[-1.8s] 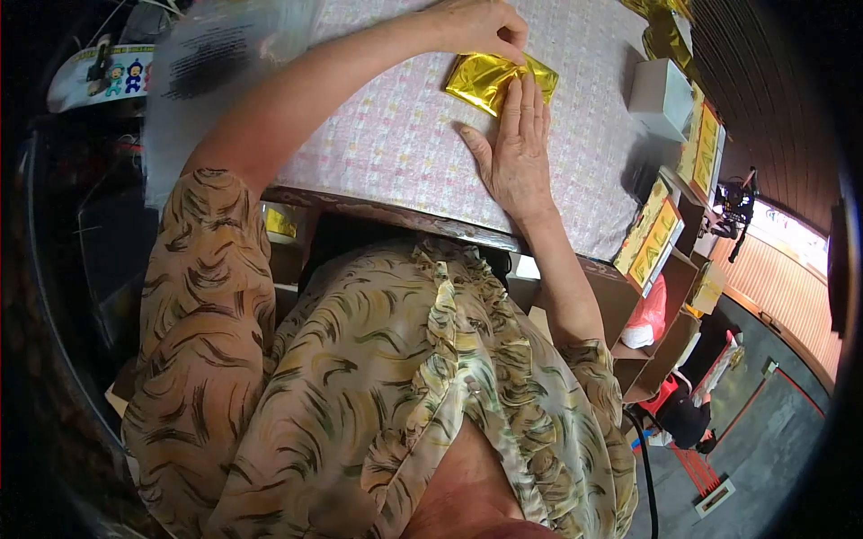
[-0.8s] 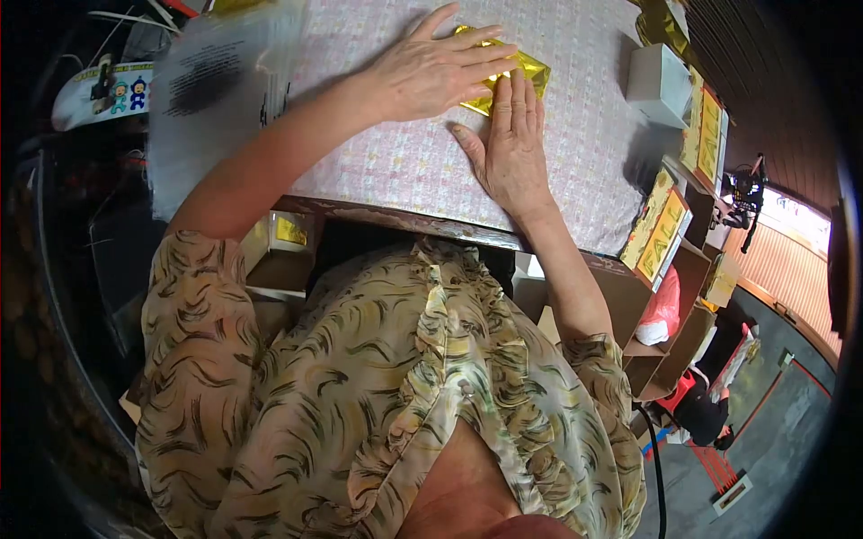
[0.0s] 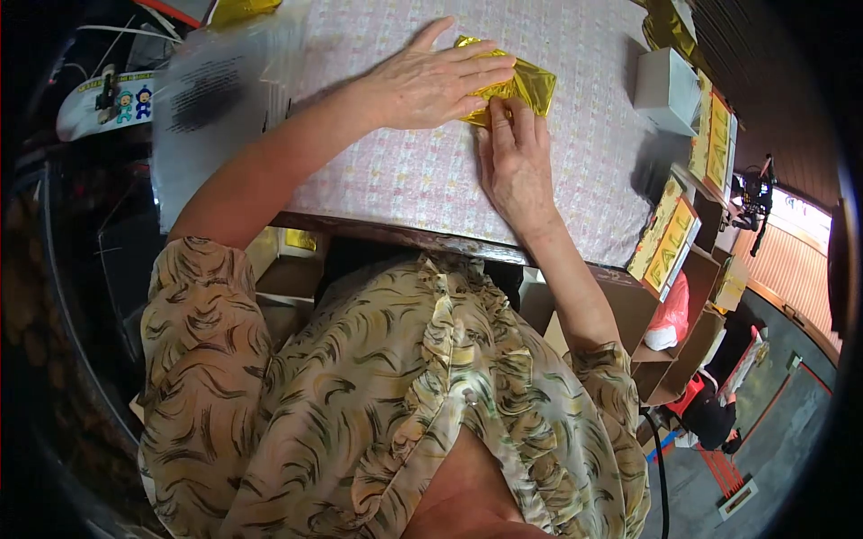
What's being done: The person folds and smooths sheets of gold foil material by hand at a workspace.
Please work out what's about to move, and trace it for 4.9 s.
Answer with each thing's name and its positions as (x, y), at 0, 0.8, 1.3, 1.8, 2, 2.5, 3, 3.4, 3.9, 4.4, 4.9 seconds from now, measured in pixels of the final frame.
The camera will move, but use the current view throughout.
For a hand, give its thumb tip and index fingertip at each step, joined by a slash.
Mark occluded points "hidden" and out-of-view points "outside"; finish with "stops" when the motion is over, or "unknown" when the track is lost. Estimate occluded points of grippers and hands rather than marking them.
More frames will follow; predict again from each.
left hand: (479, 96)/(509, 69) (466, 47)/(451, 39) (475, 44)/(468, 39) (486, 49)/(472, 58) (491, 63)/(473, 57) (474, 51)/(465, 43) (469, 57)/(459, 43) (485, 85)/(504, 67) (473, 101)/(508, 76) (475, 95)/(511, 75) (477, 92)/(506, 70)
right hand: (480, 131)/(495, 98) (487, 136)/(499, 104) (485, 136)/(500, 105) (485, 137)/(499, 107) (484, 136)/(499, 106) (484, 138)/(499, 108) (485, 137)/(499, 105) (487, 136)/(498, 105) (492, 139)/(499, 107) (497, 144)/(504, 109) (482, 147)/(490, 111)

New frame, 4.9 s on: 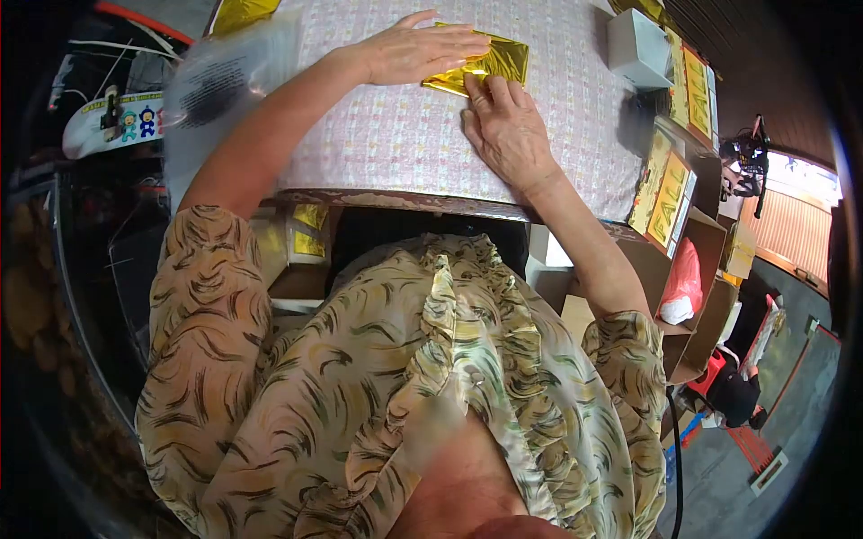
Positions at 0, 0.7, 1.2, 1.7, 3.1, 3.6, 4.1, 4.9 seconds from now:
folded gold foil sheet: (477, 63) (475, 63) (476, 64) (479, 63) (482, 124) (484, 127) (487, 129) (491, 120)
left hand: (457, 67)/(482, 46) (450, 89)/(482, 48) (454, 81)/(491, 40) (451, 77)/(449, 72) (477, 109)/(481, 95) (472, 100)/(481, 95) (462, 89)/(475, 94) (463, 77)/(475, 84)
right hand: (468, 114)/(471, 80) (470, 113)/(471, 77) (469, 114)/(473, 78) (476, 95)/(476, 70) (538, 94)/(530, 90) (535, 92)/(528, 96) (541, 91)/(532, 97) (525, 142)/(519, 139)

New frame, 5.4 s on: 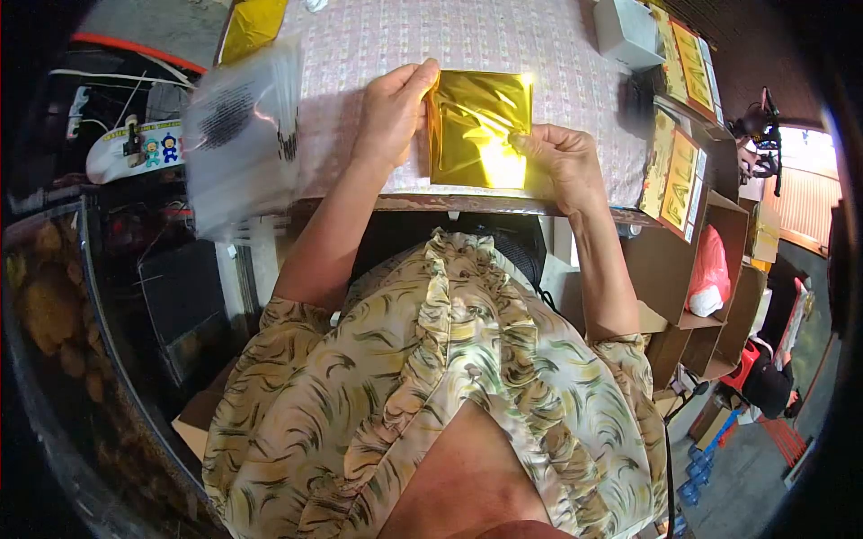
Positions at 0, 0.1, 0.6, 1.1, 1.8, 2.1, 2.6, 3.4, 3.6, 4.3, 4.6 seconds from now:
folded gold foil sheet: (480, 128) (482, 132) (624, 150) (729, 232) (723, 170) (659, 105) (540, 85) (500, 121) (484, 109) (477, 31) (492, 10)
cardboard backing card printed FALL: (688, 65) (688, 65) (688, 65) (695, 72) (729, 118) (641, 79) (528, 79) (493, 118) (477, 111) (465, 26) (448, 4)
left hand: (431, 63)/(444, 79) (432, 66)/(444, 82) (572, 58)/(568, 58) (676, 99)/(674, 94) (768, 61)/(765, 62) outside (505, 92)/(516, 78) (470, 124)/(480, 106) (451, 112)/(459, 93) (442, 28)/(450, 28) outside
right hand: (516, 139)/(512, 141) (517, 140)/(515, 143) (647, 177)/(639, 176) (725, 258)/(720, 243) (744, 204)/(739, 188) (693, 146)/(685, 138) (578, 100)/(579, 114) (549, 74)/(542, 72) (545, 110)/(537, 106) (515, 50)/(515, 41) (531, 42)/(541, 35)

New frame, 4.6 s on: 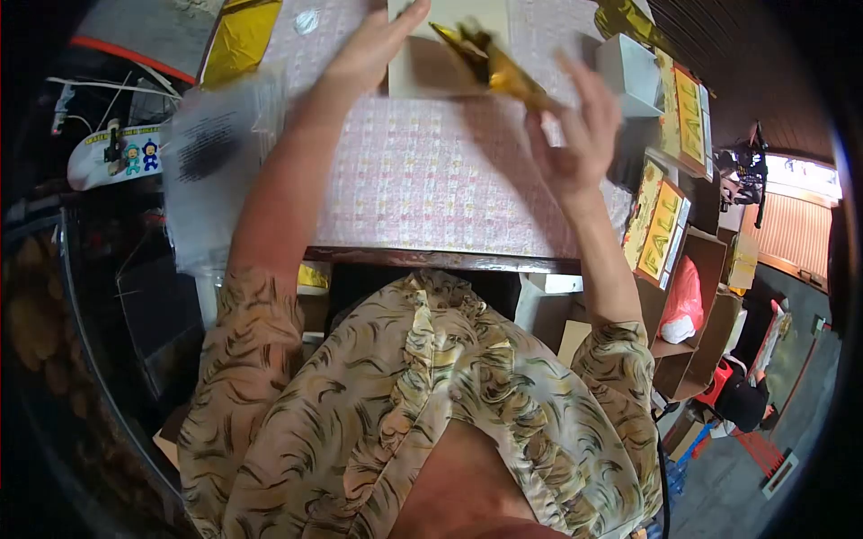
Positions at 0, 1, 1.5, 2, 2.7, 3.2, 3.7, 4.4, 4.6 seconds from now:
folded gold foil sheet: (496, 65) (454, 130) (455, 135) (455, 161) (455, 149) (456, 147) (457, 150) (466, 157) (464, 153)
cardboard backing card printed FALL: (446, 40) (441, 76) hidden hidden hidden hidden hidden hidden hidden
left hand: (419, 6)/(429, 19) (451, 118)/(454, 88) (467, 154)/(456, 63) (430, 224)/(453, 191) (486, 207)/(450, 203) (477, 195)/(444, 198) (467, 188)/(437, 193) (476, 210)/(455, 189) (444, 218)/(455, 191)
right hand: (533, 105)/(544, 99) (478, 141)/(486, 124) (482, 163)/(481, 138) (501, 197)/(494, 161) (495, 179)/(498, 170) (496, 171)/(499, 163) (492, 173)/(497, 168) (488, 198)/(481, 179) (487, 196)/(479, 177)

